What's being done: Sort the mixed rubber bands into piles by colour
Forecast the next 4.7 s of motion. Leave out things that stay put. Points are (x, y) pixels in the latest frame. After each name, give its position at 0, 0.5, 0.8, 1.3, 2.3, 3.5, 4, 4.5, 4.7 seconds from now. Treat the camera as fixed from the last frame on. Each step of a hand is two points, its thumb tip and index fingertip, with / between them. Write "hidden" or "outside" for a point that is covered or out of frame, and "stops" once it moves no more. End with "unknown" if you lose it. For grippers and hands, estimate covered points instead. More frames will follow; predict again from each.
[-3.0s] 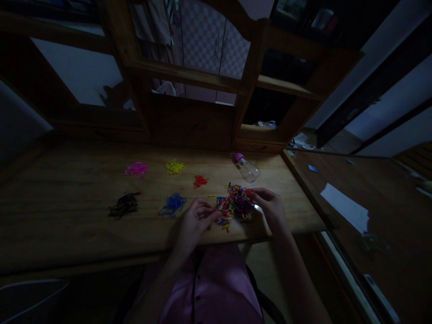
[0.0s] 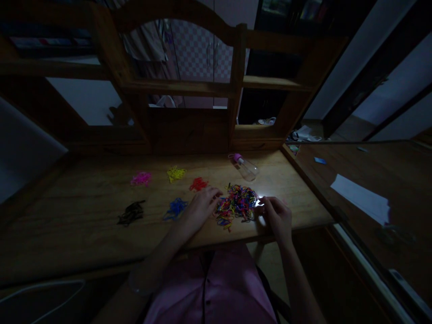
left hand: (222, 199)/(225, 197) (228, 206)/(233, 207) (229, 205)/(230, 206) (226, 200)/(229, 199) (246, 208)/(250, 204) (250, 208)/(247, 206) (252, 199)/(254, 200) (244, 191)/(245, 193) (234, 180)/(234, 181)

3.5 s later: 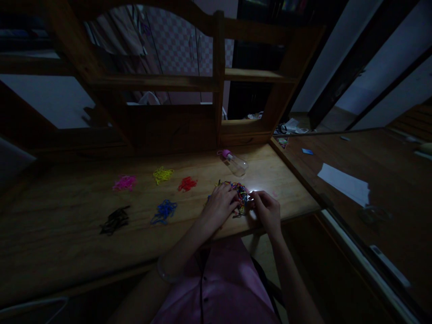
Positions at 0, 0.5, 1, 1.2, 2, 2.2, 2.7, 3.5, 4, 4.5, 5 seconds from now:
red rubber band: hidden hidden hidden hidden (238, 179) (241, 183) (237, 182) (180, 182) hidden hidden hidden
left hand: (240, 203)/(238, 201) (242, 194)/(244, 194) (233, 186)/(234, 189) (222, 177)/(223, 177) (238, 182)/(240, 180) (240, 182)/(242, 184) (235, 181)/(238, 184) (180, 184)/(181, 185) (195, 178)/(199, 178) (219, 184)/(220, 184) (218, 179)/(217, 179)

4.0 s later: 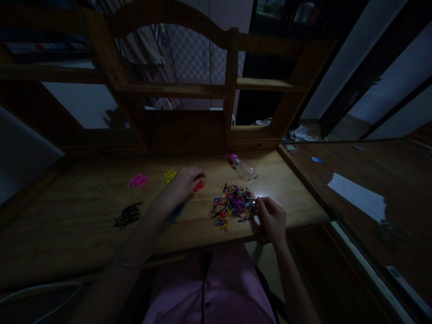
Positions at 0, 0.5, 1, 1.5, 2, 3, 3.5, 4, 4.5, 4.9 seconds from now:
black rubber band: hidden hidden hidden (228, 186) (228, 184) (142, 209) hidden hidden hidden hidden
left hand: (203, 180)/(207, 180) (225, 188)/(226, 188) (226, 183)/(225, 183) (220, 184)/(222, 183) (227, 185)/(230, 185) (147, 202)/(153, 197) (136, 203)/(146, 194) (217, 216)/(222, 210) (231, 216)/(233, 209) (231, 212)/(233, 208)

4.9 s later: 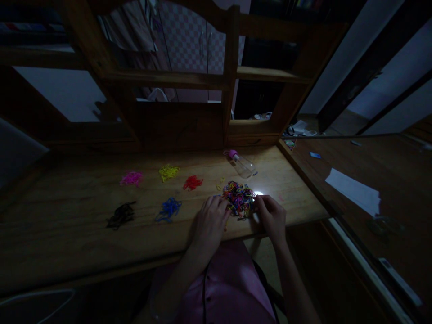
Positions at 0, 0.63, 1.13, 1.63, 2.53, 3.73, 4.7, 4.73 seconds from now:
small tangle of yellow rubber bands: hidden hidden (221, 206) (217, 199) (220, 199) (218, 198) stops
left hand: (230, 211)/(232, 207) (228, 208)/(230, 205) (221, 207)/(221, 202) (221, 203)/(218, 198) (222, 203)/(218, 198) (219, 202)/(215, 198) stops
right hand: (259, 198)/(256, 201) (259, 198)/(256, 201) (258, 198)/(254, 200) (225, 200)/(221, 196) (225, 200)/(226, 198) (226, 201)/(226, 199) (222, 206)/(227, 201) (223, 207)/(228, 201)

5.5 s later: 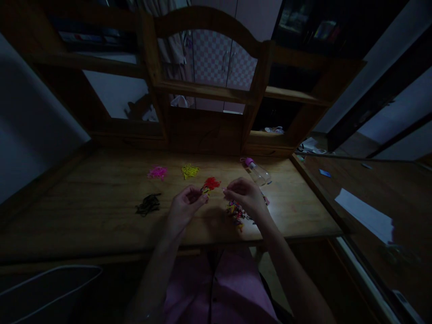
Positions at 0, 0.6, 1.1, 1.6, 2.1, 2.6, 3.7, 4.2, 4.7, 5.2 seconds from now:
pink rubber band: (225, 192) (152, 172) hidden hidden hidden hidden hidden hidden hidden hidden
small tangle of yellow rubber bands: (207, 191) (161, 198) (146, 202) (140, 207) (184, 173) hidden hidden hidden hidden hidden
loose yellow rubber bands: (236, 188) (236, 188) (236, 188) (236, 188) (236, 188) (236, 188) (188, 168) hidden hidden hidden
left hand: (208, 197)/(202, 196) (163, 202)/(158, 202) (153, 208)/(146, 207) (138, 213)/(132, 212) (184, 176)/(186, 174) (220, 179)/(226, 175) (187, 171)/(191, 167) (236, 208)/(235, 208) (229, 203)/(231, 198) (231, 204)/(233, 206)
right hand: (223, 191)/(228, 188) (152, 174)/(158, 177) (150, 199)/(149, 196) (159, 187)/(159, 189) (240, 180)/(238, 182) (288, 197)/(284, 197) stops

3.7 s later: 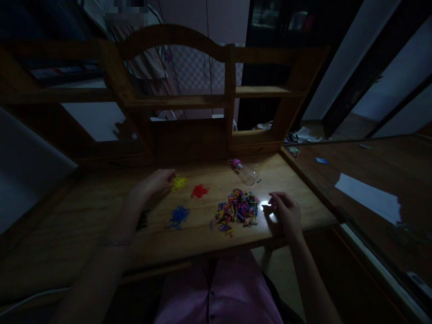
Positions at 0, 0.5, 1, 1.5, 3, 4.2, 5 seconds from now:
yellow rubber band: hidden hidden hidden hidden (221, 205) (174, 178) hidden
left hand: (172, 183)/(176, 178) (222, 214)/(222, 213) (217, 209)/(219, 204) (219, 210)/(221, 212) (221, 204)/(221, 205) (177, 176)/(179, 176) (235, 193)/(238, 194)

